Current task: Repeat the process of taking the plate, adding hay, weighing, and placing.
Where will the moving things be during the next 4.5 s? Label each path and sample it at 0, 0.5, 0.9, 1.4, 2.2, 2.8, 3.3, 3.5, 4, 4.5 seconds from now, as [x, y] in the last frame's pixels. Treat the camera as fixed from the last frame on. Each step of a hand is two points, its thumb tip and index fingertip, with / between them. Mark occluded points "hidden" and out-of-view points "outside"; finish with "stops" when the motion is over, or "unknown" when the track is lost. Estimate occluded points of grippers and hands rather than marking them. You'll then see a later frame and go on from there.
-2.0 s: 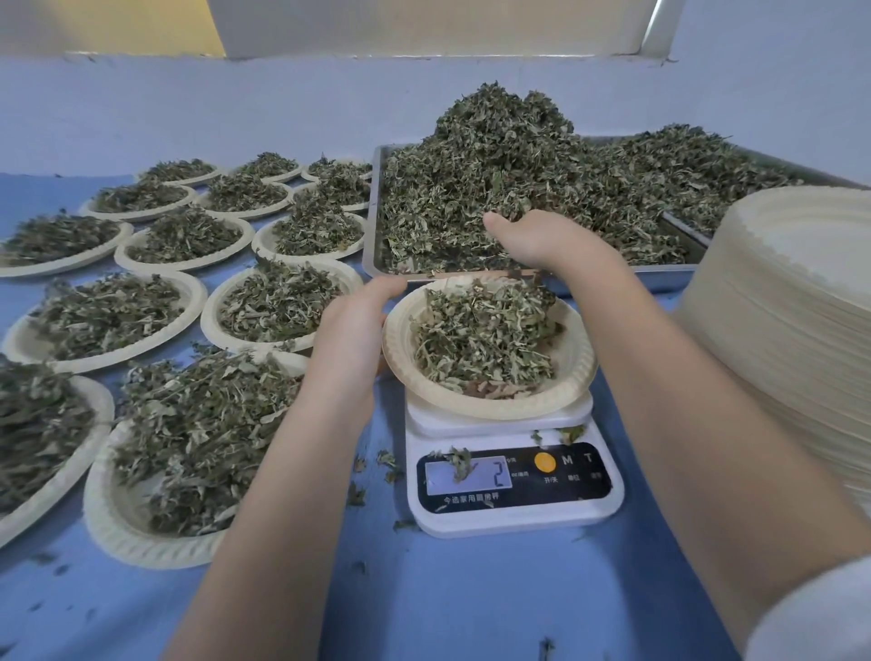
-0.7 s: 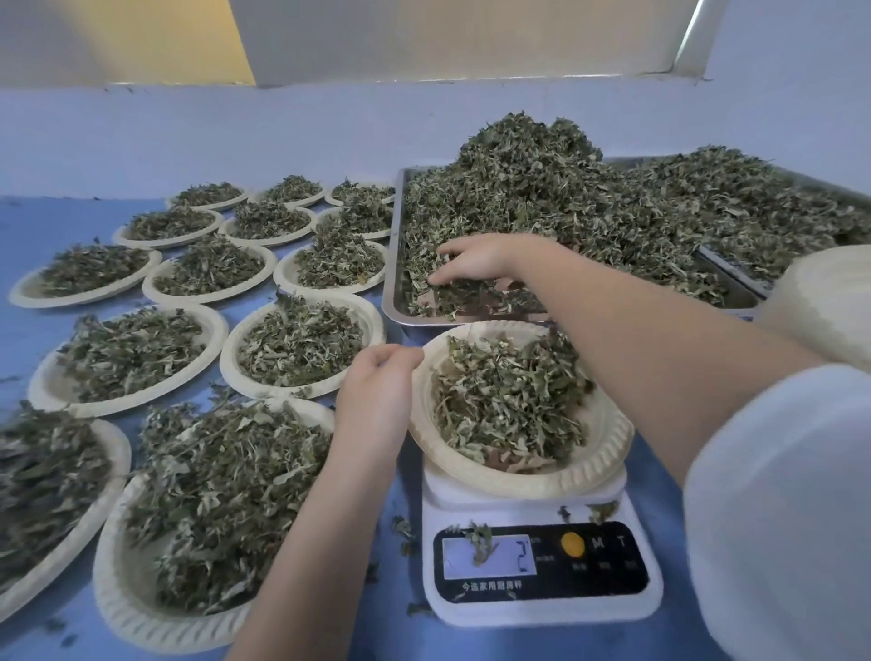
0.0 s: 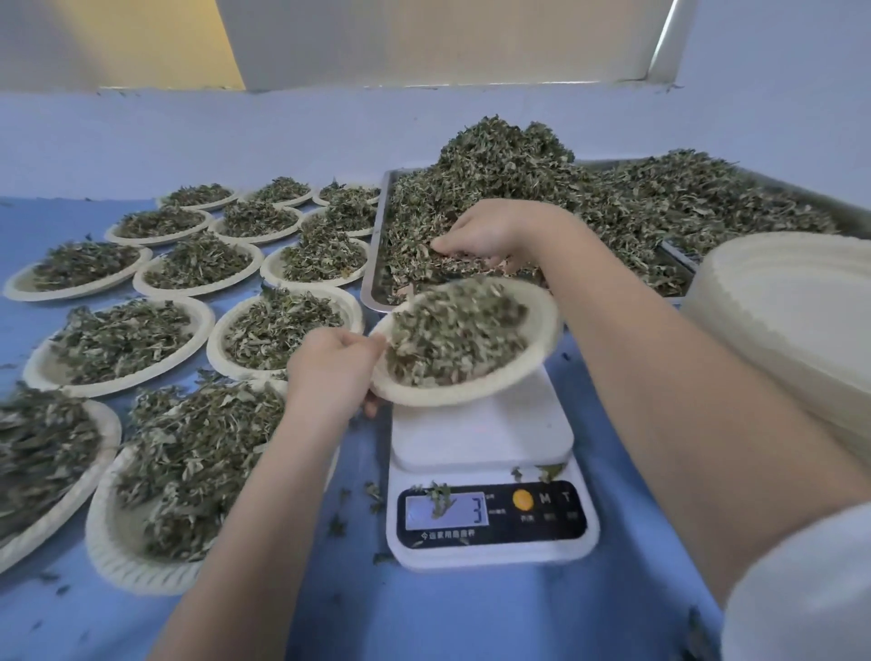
paper plate: [463, 341] [431, 249] [453, 225] [428, 249] [465, 388] stops
left hand: [379, 334]/[383, 356] [372, 226]/[365, 236] [406, 223]/[410, 212] [387, 258]/[359, 257] [369, 371]/[344, 360] [369, 345]/[355, 325] [382, 344]/[352, 321] [387, 341]/[349, 314] [384, 347]/[343, 328] [383, 308]/[362, 282]
right hand: [426, 240]/[451, 233] [501, 159]/[513, 201] [501, 183]/[492, 213] [515, 208]/[534, 196] [566, 316]/[555, 302] [573, 315]/[558, 320] [560, 490]/[548, 373] [562, 497]/[529, 387] [553, 483]/[587, 359] [540, 333]/[574, 290]

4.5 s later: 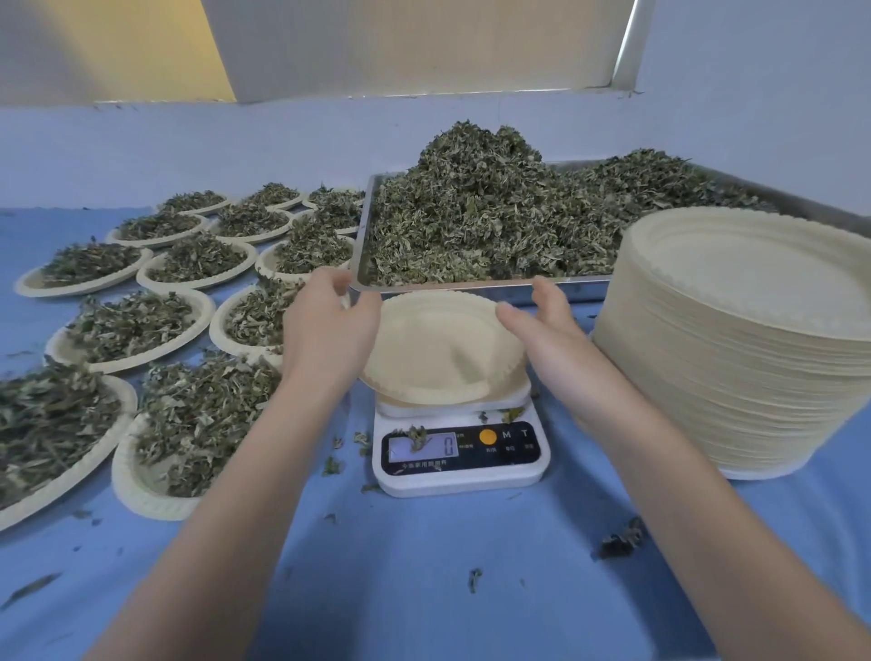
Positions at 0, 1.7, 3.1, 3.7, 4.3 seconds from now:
bunch of dried hay: hidden [413, 229] [434, 348] stops
left hand: [366, 282]/[348, 262] [406, 209]/[421, 215] [366, 260]/[381, 236] [358, 272]/[369, 255] [352, 272]/[359, 256]
right hand: [499, 298]/[531, 264] [412, 200]/[411, 225] [484, 238]/[464, 245] [393, 332]/[397, 306] [432, 265]/[427, 242]

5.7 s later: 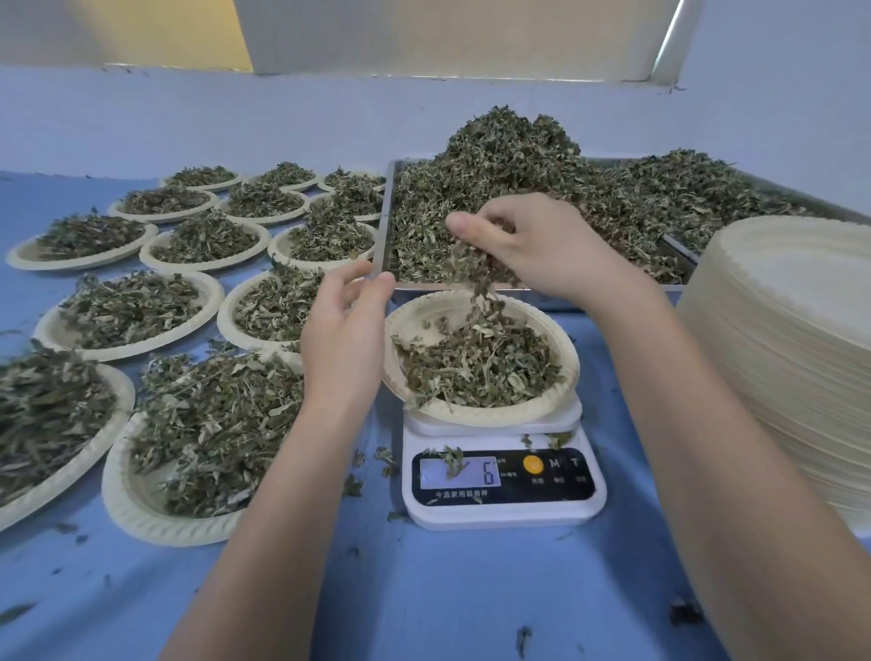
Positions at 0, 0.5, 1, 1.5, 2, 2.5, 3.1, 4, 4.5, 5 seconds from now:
paper plate: [480, 356] [480, 356] [480, 356] [480, 356] [480, 356] [464, 312] [8, 195] outside outside outside
bunch of dried hay: [479, 360] [479, 360] [479, 360] [479, 360] [479, 360] [461, 311] outside outside outside outside
left hand: [385, 269]/[382, 255] [391, 270]/[385, 257] [397, 270]/[389, 256] [398, 271]/[389, 257] [395, 278]/[388, 267] [343, 302]/[360, 256] outside outside outside [343, 90]/[393, 108]
right hand: [443, 214]/[467, 249] [484, 179]/[492, 200] [418, 267]/[478, 284] [417, 266]/[430, 290] [467, 183]/[488, 198] [549, 186]/[531, 211] [133, 161]/[129, 181] [15, 270]/[51, 254] outside [370, 97]/[370, 129]

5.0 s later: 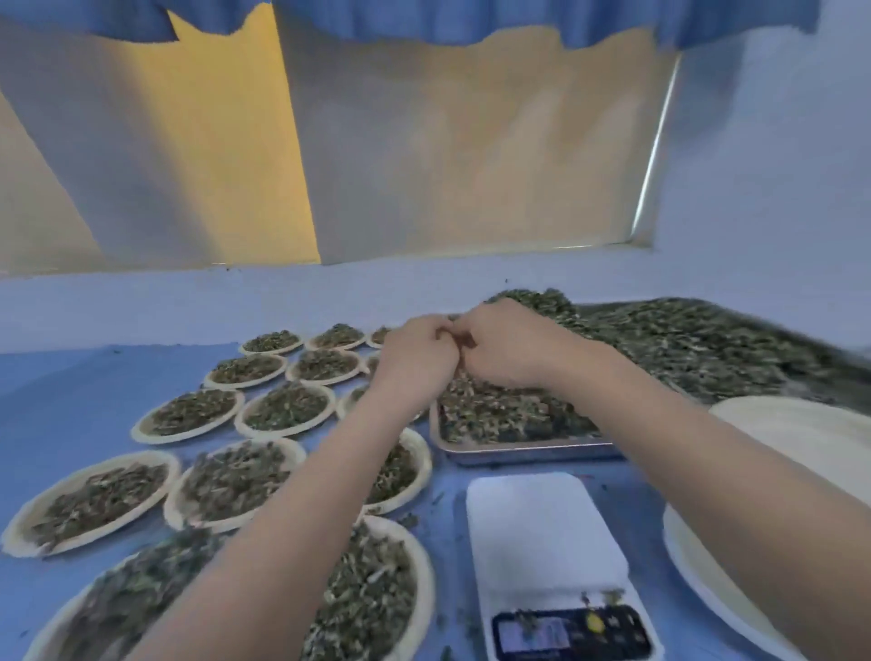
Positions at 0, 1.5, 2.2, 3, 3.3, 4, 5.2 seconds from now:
paper plate: [810, 457] [608, 388] [546, 507] [549, 517] stops
left hand: [436, 337]/[469, 346] [510, 359]/[518, 352] [479, 485]/[464, 454] [485, 484]/[451, 466] [500, 490]/[449, 457] [494, 496]/[442, 471] [472, 404]/[473, 405]
right hand: [456, 345]/[453, 358] [679, 378]/[686, 391] [613, 482]/[606, 460] [618, 482]/[613, 457] [609, 488]/[618, 453] [628, 615]/[626, 486] [520, 394]/[532, 400]

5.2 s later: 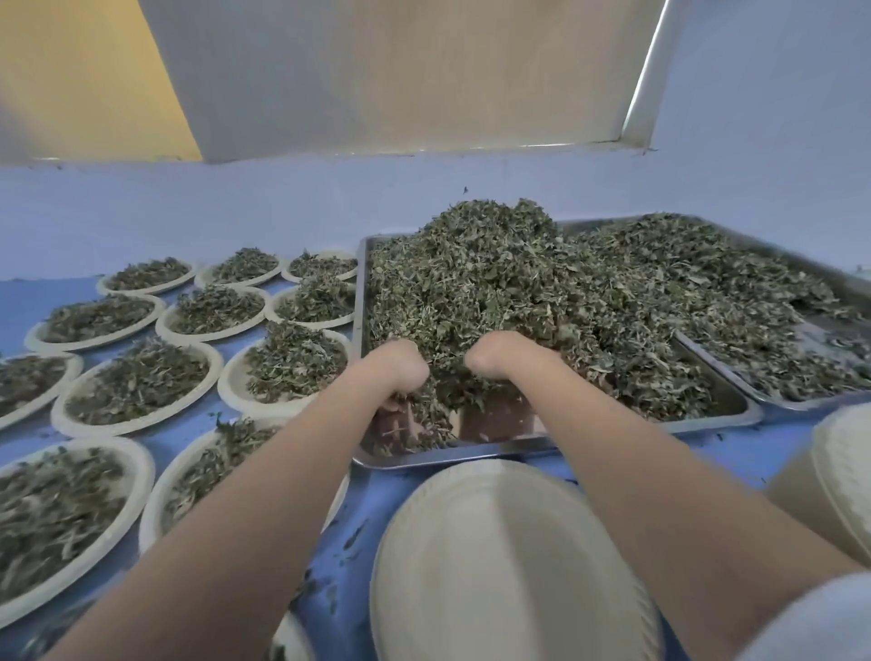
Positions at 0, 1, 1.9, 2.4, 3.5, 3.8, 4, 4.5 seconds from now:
bunch of dried hay: hidden [442, 395] [460, 385] [510, 605] stops
left hand: [406, 372]/[409, 370] [399, 365]/[401, 358] [441, 368]/[466, 376] [418, 537]/[474, 444] [410, 528]/[398, 474] [407, 526]/[393, 475] [408, 525]/[392, 474] [408, 529]/[395, 483]
right hand: [473, 353]/[489, 357] [445, 392]/[452, 357] [470, 404]/[458, 389] [529, 637]/[512, 465] outside/[499, 524] [507, 576]/[496, 519] [495, 507]/[489, 468] [465, 393]/[491, 405]

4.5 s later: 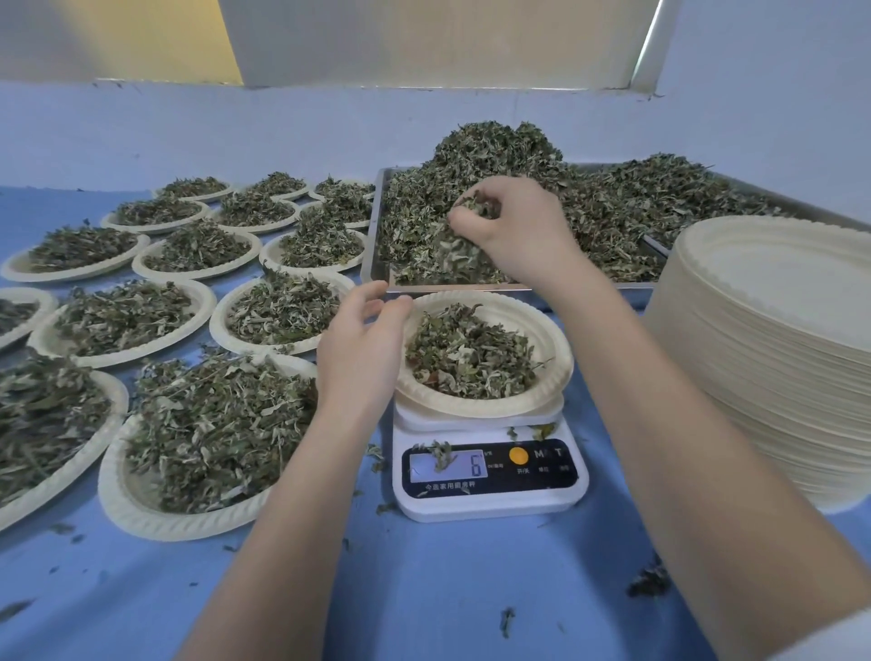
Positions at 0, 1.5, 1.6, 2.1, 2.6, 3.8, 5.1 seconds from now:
left hand: [404, 291]/[396, 277] [390, 300]/[382, 288] [386, 298]/[377, 287] [376, 298]/[370, 288] [373, 298]/[368, 288] [379, 299]/[373, 287] [379, 330]/[378, 292]
right hand: [450, 210]/[470, 231] [412, 282]/[425, 270] [416, 302]/[425, 284] [429, 248]/[422, 230] [453, 218]/[456, 224] [443, 286]/[432, 278] [500, 280]/[523, 299]

